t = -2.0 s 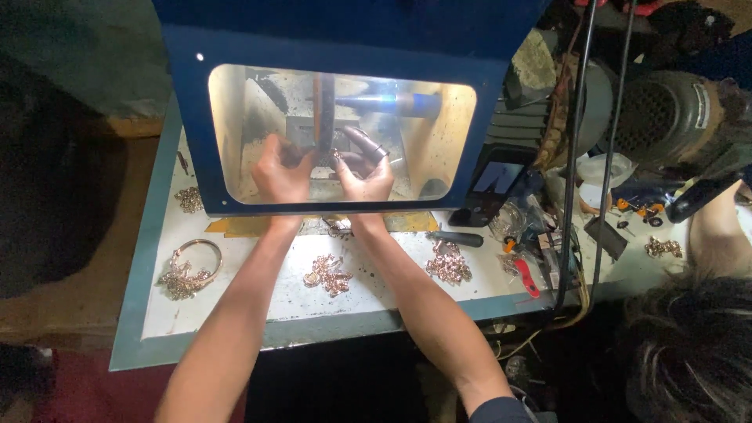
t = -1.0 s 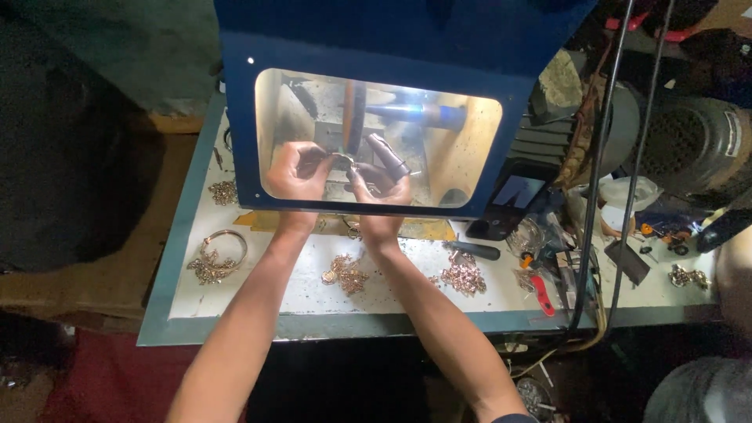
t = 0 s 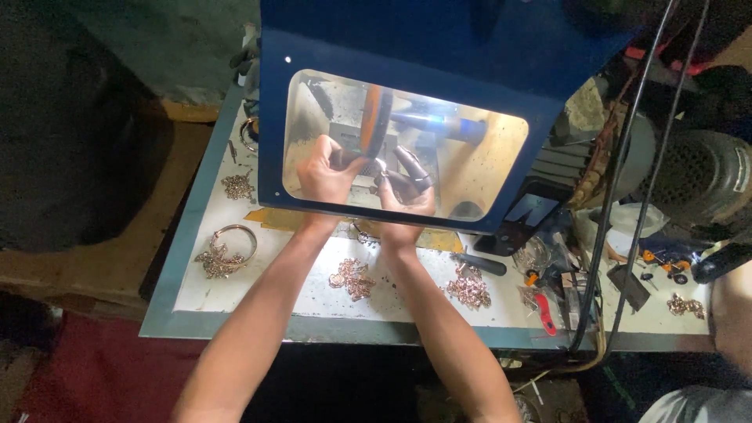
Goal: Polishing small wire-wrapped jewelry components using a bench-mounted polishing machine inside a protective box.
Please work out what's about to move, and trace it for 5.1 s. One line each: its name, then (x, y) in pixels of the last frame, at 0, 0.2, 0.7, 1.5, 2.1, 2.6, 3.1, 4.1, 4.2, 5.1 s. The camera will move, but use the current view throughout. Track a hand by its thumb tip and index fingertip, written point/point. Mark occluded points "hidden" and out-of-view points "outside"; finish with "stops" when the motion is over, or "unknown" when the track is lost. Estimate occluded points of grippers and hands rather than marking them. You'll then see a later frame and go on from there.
small rose-gold jewelry piece: (378, 165) (376, 164) (364, 164) (363, 159) (373, 162) (366, 168) (374, 171) (363, 161) (364, 162) (371, 164)
left hand: (368, 161)/(341, 160) (366, 161)/(345, 162) (359, 167)/(338, 173) (354, 154)/(341, 155) (358, 161)/(355, 152) (355, 163)/(353, 152) (376, 175)/(368, 163) (361, 159)/(351, 154) (360, 159)/(352, 154) (370, 165)/(360, 160)
right hand: (380, 174)/(407, 152) (380, 174)/(404, 152) (361, 170)/(396, 149) (367, 155)/(408, 138) (376, 162)/(402, 143) (361, 173)/(389, 146) (376, 172)/(403, 146) (365, 162)/(384, 144) (366, 161)/(385, 144) (371, 162)/(389, 145)

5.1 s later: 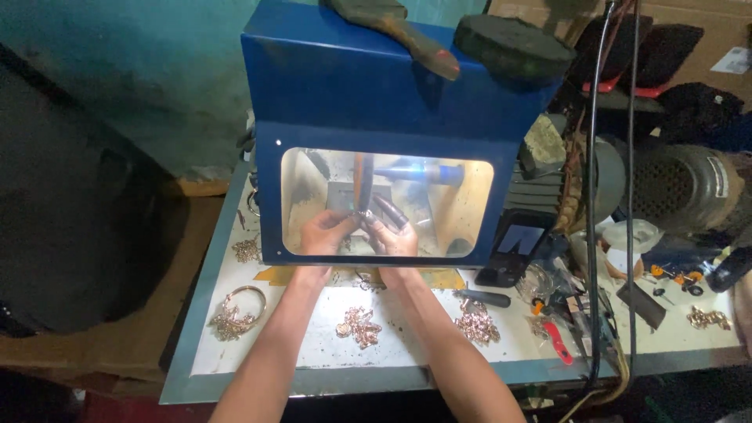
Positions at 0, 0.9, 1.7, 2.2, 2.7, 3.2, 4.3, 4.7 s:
small rose-gold jewelry piece: (364, 215) (368, 224) (352, 222) (359, 229) (361, 221) stops
left hand: (363, 216)/(355, 212) (366, 236)/(351, 217) (356, 227)/(347, 208) (357, 228)/(345, 209) (355, 219)/(347, 211) (362, 210)/(352, 207) (355, 213)/(346, 204) (360, 220)/(350, 208)
right hand: (363, 214)/(379, 196) (371, 213)/(396, 192) (357, 230)/(384, 193) (363, 227)/(384, 193) (359, 222)/(380, 195) (362, 214)/(384, 193) (357, 220)/(376, 199) (355, 219)/(379, 194)

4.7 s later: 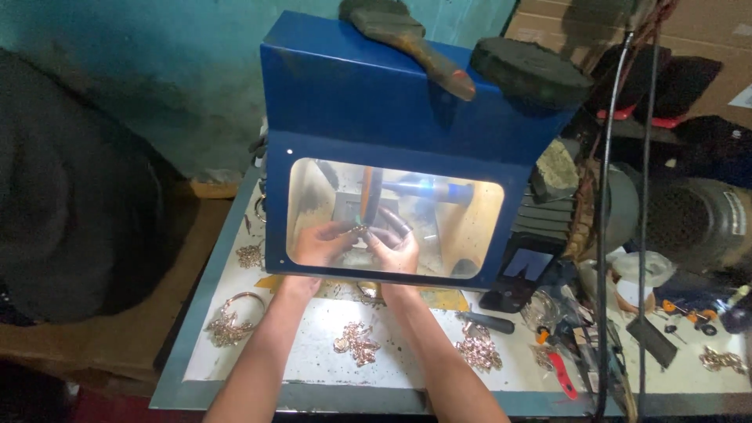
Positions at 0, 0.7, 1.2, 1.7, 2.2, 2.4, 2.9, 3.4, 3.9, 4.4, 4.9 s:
left hand: (364, 232)/(355, 220) (356, 224)/(350, 217) (355, 231)/(348, 225) (364, 226)/(354, 223) (354, 226)/(354, 222) (360, 236)/(356, 232) (364, 228)/(362, 225) (354, 226)/(352, 220) (355, 227)/(357, 227) (354, 234)/(356, 219) (350, 230)/(345, 207)
right hand: (358, 231)/(385, 207) (362, 229)/(376, 212) (364, 238)/(385, 212) (365, 235)/(390, 209) (363, 239)/(385, 214) (377, 234)/(394, 209) (371, 227)/(385, 210) (369, 229)/(381, 213) (368, 235)/(382, 210) (372, 240)/(388, 213) (378, 244)/(382, 214)

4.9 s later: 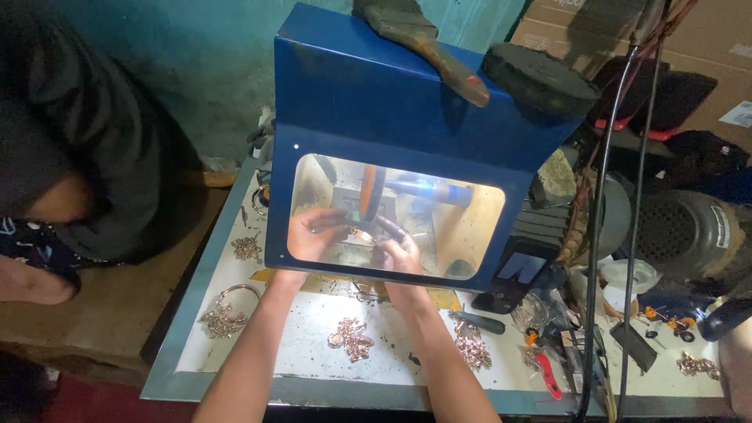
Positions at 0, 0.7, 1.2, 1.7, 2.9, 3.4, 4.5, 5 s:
left hand: (348, 227)/(344, 204) (360, 231)/(353, 209) (359, 230)/(358, 213) (357, 220)/(348, 204) (359, 219)/(345, 206) (358, 218)/(347, 205) (354, 224)/(347, 204) (360, 225)/(352, 211)
right hand: (375, 242)/(380, 212) (349, 240)/(351, 241) (348, 234)/(349, 245) (366, 225)/(363, 226) (363, 225)/(356, 220) (363, 227)/(358, 223) (360, 232)/(354, 227) (364, 231)/(356, 229)

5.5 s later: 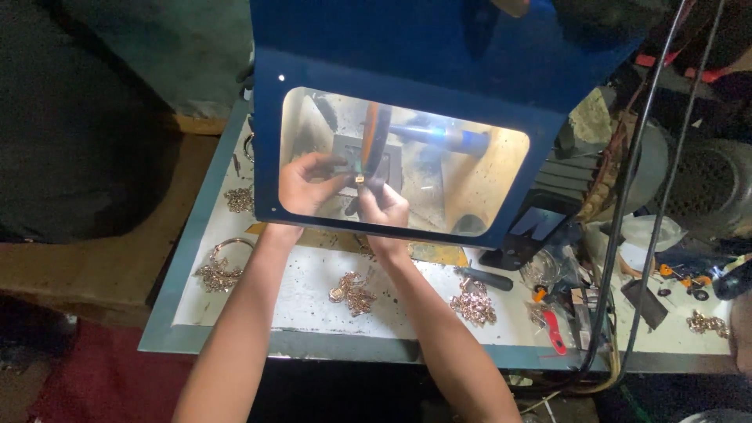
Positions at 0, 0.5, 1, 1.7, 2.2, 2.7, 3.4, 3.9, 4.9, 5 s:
left hand: (355, 175)/(345, 154) (359, 177)/(350, 165) (358, 178)/(352, 167) (356, 171)/(349, 160) (357, 171)/(347, 157) (355, 172)/(346, 157) (362, 189)/(357, 166) (365, 197)/(364, 178) (359, 181)/(347, 161) (355, 182)/(344, 167)
right hand: (358, 183)/(346, 192) (361, 196)/(362, 204) (349, 193)/(350, 197) (363, 181)/(365, 179) (360, 177)/(364, 176) (362, 180)/(363, 179) (369, 189)/(369, 191) (362, 193)/(361, 193) (364, 187)/(392, 162) (364, 179)/(396, 158)

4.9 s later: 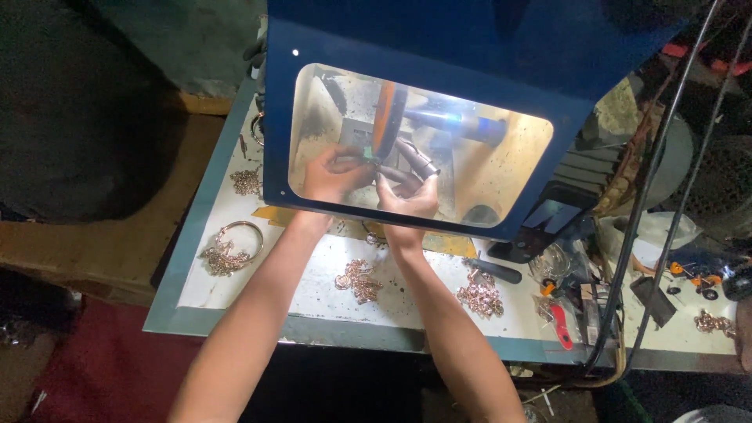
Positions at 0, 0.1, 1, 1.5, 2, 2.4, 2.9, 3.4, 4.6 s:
left hand: (370, 166)/(357, 146) (366, 167)/(354, 152) (378, 161)/(365, 153) (384, 166)/(368, 158) (379, 162)/(366, 149) (378, 169)/(365, 149) (372, 170)/(364, 146) (374, 163)/(364, 150) (375, 174)/(369, 153)

